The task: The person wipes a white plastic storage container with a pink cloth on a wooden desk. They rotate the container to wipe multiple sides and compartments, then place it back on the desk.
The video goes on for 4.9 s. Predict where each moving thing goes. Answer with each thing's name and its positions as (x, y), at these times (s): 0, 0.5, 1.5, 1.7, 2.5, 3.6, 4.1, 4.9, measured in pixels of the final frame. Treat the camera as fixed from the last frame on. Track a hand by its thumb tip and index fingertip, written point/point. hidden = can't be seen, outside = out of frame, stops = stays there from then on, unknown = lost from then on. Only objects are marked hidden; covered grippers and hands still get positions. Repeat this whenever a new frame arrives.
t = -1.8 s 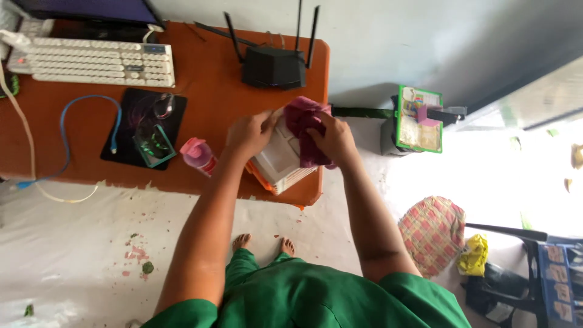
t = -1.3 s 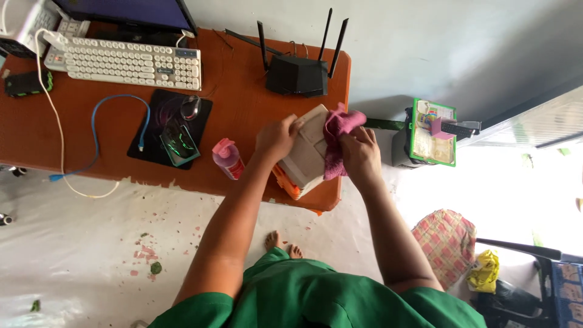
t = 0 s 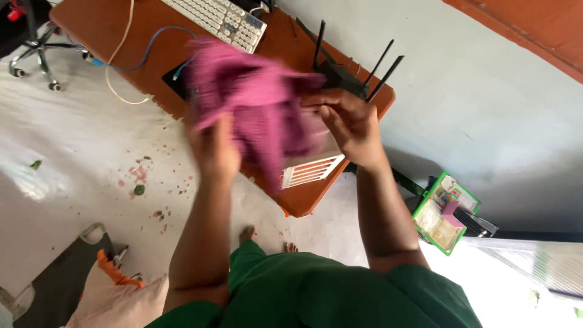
pink cloth: (253, 102) (309, 120) (294, 110) (285, 122) (280, 157) (267, 164) (306, 210) (310, 176)
white plastic storage container with orange drawers: (310, 159) (304, 162) (303, 147) (308, 149) (303, 139) (306, 142) (303, 138) (300, 135)
left hand: (224, 111)/(223, 94) (315, 138)/(324, 119) (290, 121)/(286, 120) (284, 147)/(284, 118) (294, 190)/(287, 171) (288, 177)/(288, 166) (303, 238)/(313, 218) (317, 149)/(326, 137)
right hand: (320, 109)/(311, 96) (329, 139)/(336, 127) (338, 136)/(339, 121) (338, 135)/(341, 119) (330, 137)/(333, 122) (344, 137)/(345, 120) (308, 212)/(315, 194) (318, 171)/(321, 156)

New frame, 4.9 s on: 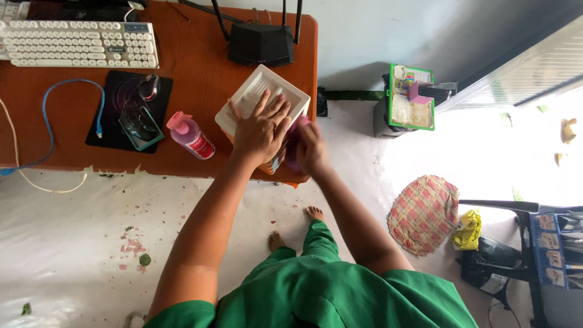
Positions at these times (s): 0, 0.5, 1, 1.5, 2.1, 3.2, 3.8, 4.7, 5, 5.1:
pink cloth: (295, 146) (287, 156) (266, 180) (276, 176) (284, 165) (286, 169) (278, 171) (311, 142) (326, 139) (327, 134)
white plastic storage container with orange drawers: (262, 114) (264, 114) (264, 115) (264, 118) (271, 113) (265, 106) (264, 109) (271, 121) (284, 125) (283, 126)
left hand: (288, 117)/(287, 101) (286, 114)/(288, 100) (280, 115)/(288, 106) (286, 120)/(285, 108) (295, 124)/(294, 105) (288, 122)/(290, 99) (286, 120)/(282, 95) (292, 160)/(262, 152) (313, 162)/(288, 163) (322, 157)/(292, 163)
right hand: (299, 137)/(294, 122) (290, 156)/(281, 141) (277, 160)/(277, 156) (286, 167)/(278, 158) (287, 165)/(289, 160) (297, 147)/(296, 123) (286, 161)/(277, 151) (321, 123)/(317, 109) (326, 109)/(323, 96) (324, 104)/(320, 92)

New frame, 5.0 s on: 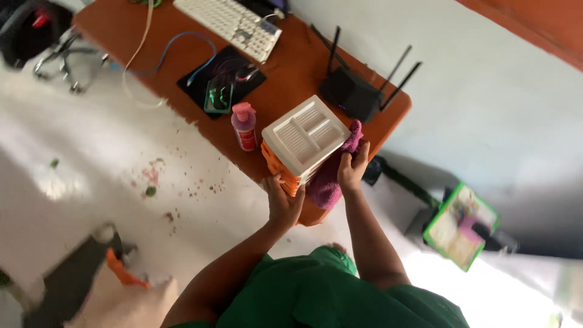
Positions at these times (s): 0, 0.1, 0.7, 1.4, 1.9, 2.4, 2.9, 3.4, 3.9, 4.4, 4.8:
pink cloth: (330, 178) (334, 174) (317, 177) (317, 192) (325, 190) (328, 184) (324, 179) (308, 178) (303, 181) (307, 189) (308, 181)
white plastic storage container with orange drawers: (303, 142) (304, 143) (309, 139) (310, 132) (308, 140) (310, 146) (308, 138) (293, 133) stops
left hand: (303, 186)/(282, 172) (314, 189)/(286, 175) (327, 161)/(312, 142) (316, 157)/(316, 137) (315, 165)/(313, 146) (319, 167)/(315, 149) (320, 163)/(316, 145) (309, 152)/(302, 118) stops
right hand: (347, 154)/(351, 141) (349, 149)/(352, 137) (318, 178)/(316, 160) (315, 171)/(313, 157) (323, 174)/(316, 158) (331, 160)/(324, 152) (326, 164)/(324, 149) (314, 184)/(309, 169) (307, 184)/(302, 172) (302, 181)/(300, 161) (306, 172)/(308, 154)

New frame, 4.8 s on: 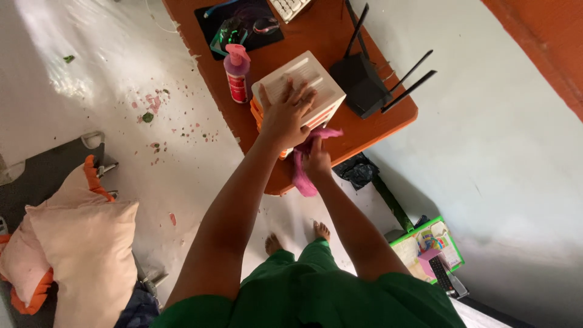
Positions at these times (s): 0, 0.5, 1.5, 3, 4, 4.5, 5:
pink cloth: (304, 162) (308, 166) (301, 174) (337, 100) (340, 113) (330, 101) (339, 152)
left hand: (305, 126)/(313, 91) (311, 128)/(320, 91) (324, 129)/(317, 95) (309, 114)/(302, 91) (298, 107)/(278, 77) (280, 99)/(262, 72) (304, 122)/(293, 86)
right hand: (305, 153)/(314, 135) (308, 149)/(311, 143) (299, 156)/(296, 142) (316, 122)/(315, 106) (356, 82)/(352, 76) (336, 80)/(328, 80) (364, 136)/(358, 134)

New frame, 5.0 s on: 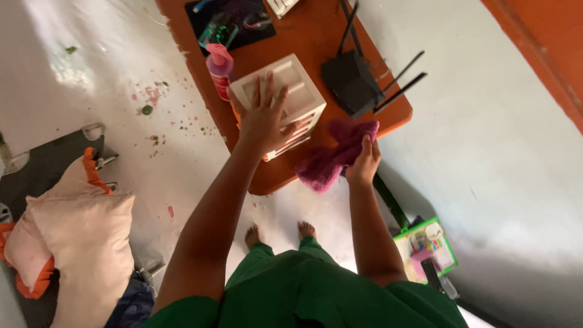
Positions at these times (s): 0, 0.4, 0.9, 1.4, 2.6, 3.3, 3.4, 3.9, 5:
pink cloth: (335, 153) (315, 143) (297, 151) (296, 151) (275, 157) (277, 148) (271, 145) (286, 159) (285, 158)
white plastic storage container with orange drawers: (278, 103) (280, 94) (280, 78) (277, 78) (281, 75) (285, 79) (286, 79) (288, 74) (284, 73)
left hand: (295, 124)/(284, 87) (296, 121)/(288, 80) (295, 110)/(290, 65) (297, 104)/(284, 64) (297, 102)/(291, 59) (266, 113)/(296, 93) (273, 113)/(294, 92) (277, 135)/(291, 93) (281, 110)/(284, 93)
right hand: (362, 138)/(356, 135) (306, 144)/(309, 132) (307, 137)/(307, 124) (297, 133)/(305, 114) (291, 132)/(298, 114) (279, 154)/(280, 135) (267, 154)/(269, 135) (288, 147)/(291, 134) (285, 153)/(288, 135)

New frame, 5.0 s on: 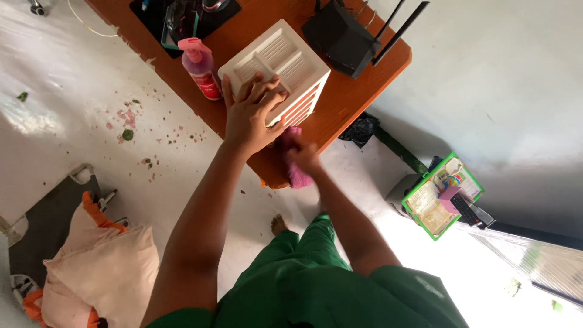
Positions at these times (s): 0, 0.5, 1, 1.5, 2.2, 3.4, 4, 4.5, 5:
pink cloth: (294, 157) (290, 166) (304, 156) (310, 175) (322, 163) (345, 124) (336, 160) (345, 149) (321, 170)
white plastic storage container with orange drawers: (274, 75) (278, 76) (277, 77) (279, 83) (269, 111) (276, 126) (278, 128) (282, 120) (301, 118)
left hand: (284, 115)/(282, 97) (284, 118)/(285, 98) (285, 118)/(285, 96) (283, 122)/(284, 106) (297, 154)/(300, 85) (309, 156)/(307, 122) (321, 163)/(332, 128) (183, 112)/(190, 112) (255, 131)/(258, 141)
right hand: (292, 152)/(289, 133) (298, 164)/(296, 154) (295, 143)/(294, 126) (285, 159)/(284, 145) (342, 143)/(345, 139) (346, 127)/(344, 113) (338, 135)/(326, 123) (356, 135)/(354, 118) (335, 126)/(337, 116)

